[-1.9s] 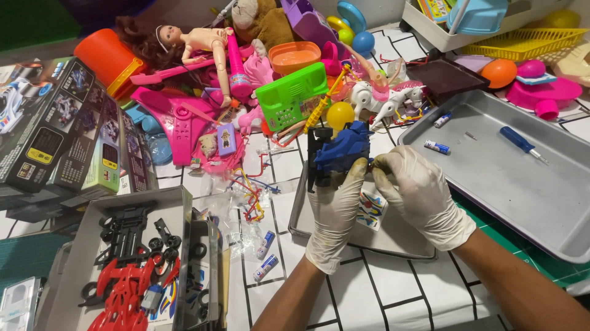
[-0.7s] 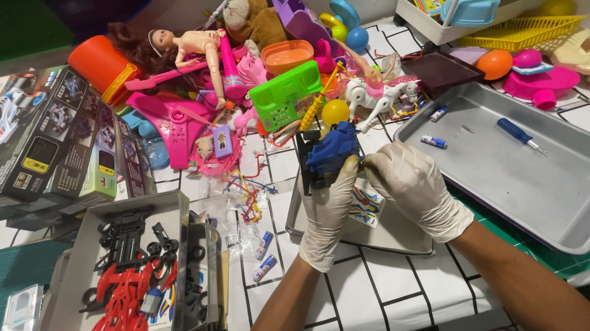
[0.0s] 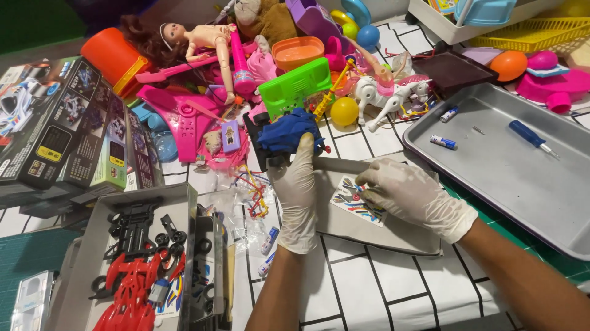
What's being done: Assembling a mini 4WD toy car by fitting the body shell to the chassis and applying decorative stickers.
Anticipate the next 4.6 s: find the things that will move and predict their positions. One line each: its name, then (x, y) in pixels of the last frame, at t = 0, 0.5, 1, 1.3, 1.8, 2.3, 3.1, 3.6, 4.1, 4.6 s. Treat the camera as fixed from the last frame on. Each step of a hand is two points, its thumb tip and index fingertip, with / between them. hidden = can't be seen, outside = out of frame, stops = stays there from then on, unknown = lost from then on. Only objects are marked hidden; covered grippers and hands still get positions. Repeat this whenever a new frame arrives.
blue mini 4WD toy car: (288, 134) (306, 134) (371, 176) (379, 182) (378, 183) (378, 184) (325, 157) (353, 169) (386, 188) (390, 194)
left hand: (311, 137)/(290, 131) (319, 135)/(303, 123) (385, 173)/(370, 171) (394, 182)/(381, 181) (394, 180)/(387, 181) (394, 180)/(386, 180) (325, 140)/(323, 134) (354, 151)/(342, 134) (399, 184)/(388, 144) (403, 189)/(393, 148)
right hand: (365, 192)/(360, 181) (366, 209)/(368, 196) (403, 143)/(404, 130) (402, 141)/(406, 128) (404, 137)/(407, 121) (395, 140)/(396, 127) (382, 210)/(380, 207) (404, 166)/(404, 161) (391, 153)/(392, 146) (388, 154)/(390, 146)

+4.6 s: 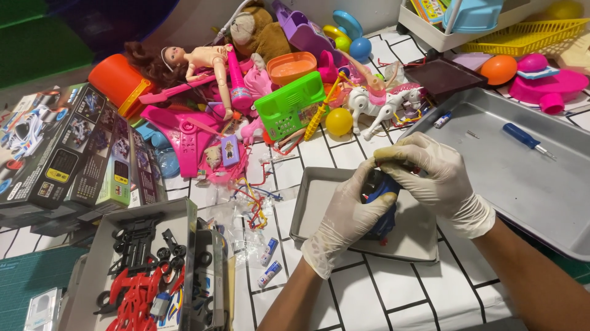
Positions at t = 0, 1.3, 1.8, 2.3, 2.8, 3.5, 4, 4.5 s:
blue mini 4WD toy car: (381, 200) (381, 204) (381, 203) (380, 200) (383, 204) (381, 203) (270, 162) (272, 157)
colorful sticker sheet: (373, 219) (373, 219) (373, 219) (373, 219) (373, 219) (373, 219) (373, 219) (349, 232)
left hand: (393, 195)/(382, 155) (394, 196)/(383, 154) (394, 196)/(382, 156) (392, 194)/(379, 154) (398, 200)/(385, 157) (394, 196)/(379, 153) (259, 149)/(231, 142) (261, 155)/(235, 150)
right hand: (374, 161)/(375, 153) (377, 159)/(376, 161) (380, 158)/(378, 160) (387, 158)/(383, 155) (383, 161)/(380, 161) (384, 162)/(381, 151) (370, 200)/(361, 189) (345, 205)/(341, 200)

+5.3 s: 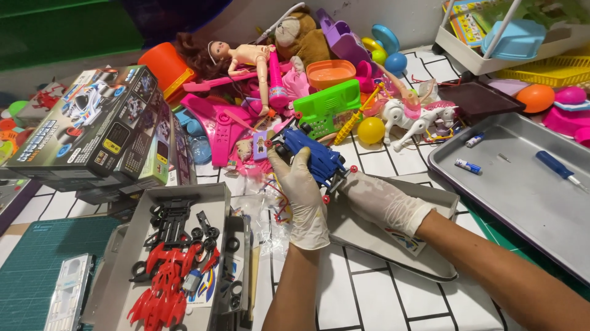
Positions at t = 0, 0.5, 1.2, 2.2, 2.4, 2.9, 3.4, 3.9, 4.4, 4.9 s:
blue mini 4WD toy car: (312, 154) (315, 156) (319, 156) (350, 167) (367, 175) (378, 177) stops
shallow grey cardboard box lid: (386, 225) (386, 227) (388, 227) (399, 227) stops
small red guide roller: (298, 115) (302, 115) (310, 114) hidden hidden (387, 136) (386, 137) (387, 138) hidden hidden
left hand: (308, 150)/(278, 142) (312, 147)/(280, 138) (318, 147)/(284, 132) (347, 156)/(336, 147) (373, 174)/(364, 156) (392, 181)/(379, 141) (389, 182)/(376, 139) (393, 183)/(380, 143) (389, 184)/(377, 139) (392, 180)/(376, 134)
right hand: (345, 197)/(341, 190) (340, 192)/(341, 194) (330, 194)/(332, 190) (385, 144)/(382, 137) (387, 137)/(392, 118) (387, 134)/(396, 122) (389, 133)/(397, 127) (390, 134)/(397, 133) (395, 138)/(394, 140) (391, 138)/(393, 139)

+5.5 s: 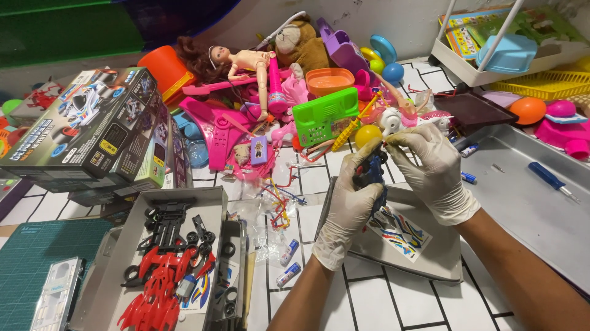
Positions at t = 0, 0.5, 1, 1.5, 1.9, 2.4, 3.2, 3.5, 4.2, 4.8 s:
blue mini 4WD toy car: (373, 177) (372, 176) (373, 175) (372, 175) (372, 173) (372, 173) (303, 163) (302, 162) (315, 160) (302, 162)
shallow grey cardboard box lid: (392, 231) (392, 231) (392, 231) (392, 231) (392, 231) (392, 231) (392, 231) (392, 231) (375, 230) (383, 227)
left hand: (382, 188)/(373, 143) (383, 189)/(374, 144) (382, 188)/(375, 143) (381, 189)/(375, 145) (381, 187)/(377, 147) (378, 188)/(376, 145) (307, 156)/(271, 132) (301, 152)/(268, 134) (318, 155)/(286, 129) (301, 153)/(267, 134)
right hand: (390, 142)/(392, 143) (392, 141)/(390, 144) (396, 140)/(393, 143) (396, 142)/(394, 145) (395, 142)/(395, 144) (393, 144)/(393, 142) (350, 199)/(334, 189) (346, 202)/(333, 203) (334, 210)/(332, 203) (345, 211)/(335, 197)

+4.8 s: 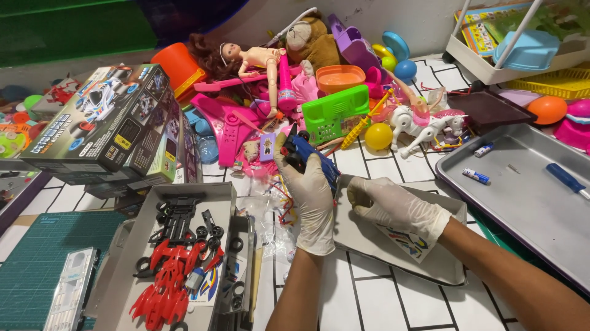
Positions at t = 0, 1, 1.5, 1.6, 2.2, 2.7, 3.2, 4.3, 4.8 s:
blue mini 4WD toy car: (313, 161) (377, 168) (381, 177) (381, 178) (381, 179) (383, 180) (385, 178) (310, 164) (311, 160)
left hand: (312, 152)/(278, 132) (385, 178)/(365, 137) (392, 182)/(380, 144) (391, 180)/(381, 144) (392, 175)/(381, 144) (393, 184)/(385, 147) (393, 187)/(387, 147) (299, 146)/(276, 139) (305, 149)/(277, 142)
right hand: (355, 211)/(345, 197) (385, 156)/(390, 145) (385, 161)/(388, 153) (385, 161)/(389, 155) (388, 162)/(386, 161) (391, 165)/(390, 168) (389, 164)/(390, 157) (372, 189)/(367, 186) (335, 223)/(328, 210)

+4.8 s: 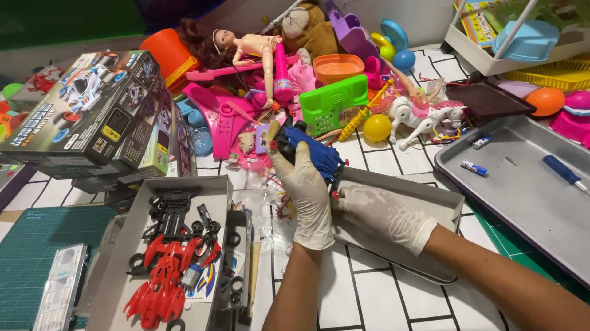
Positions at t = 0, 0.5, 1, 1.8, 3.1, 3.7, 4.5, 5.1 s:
blue mini 4WD toy car: (311, 154) (327, 153) (324, 153) (383, 168) (392, 171) stops
shallow grey cardboard box lid: (389, 223) (391, 227) (401, 226) stops
small red guide roller: (273, 145) (296, 139) (296, 140) hidden hidden hidden hidden hidden
left hand: (304, 142)/(275, 135) (324, 137)/(296, 117) (328, 140)/(303, 119) (393, 172)/(389, 133) (391, 178)/(390, 142) (391, 178)/(390, 136) (395, 171)/(390, 138) (396, 166)/(388, 138)
right hand: (334, 218)/(327, 204) (327, 210)/(327, 200) (374, 201)/(360, 198) (387, 164)/(399, 144) (396, 163)/(396, 155) (398, 160)/(400, 147) (397, 157)/(400, 152) (395, 158)/(396, 155)

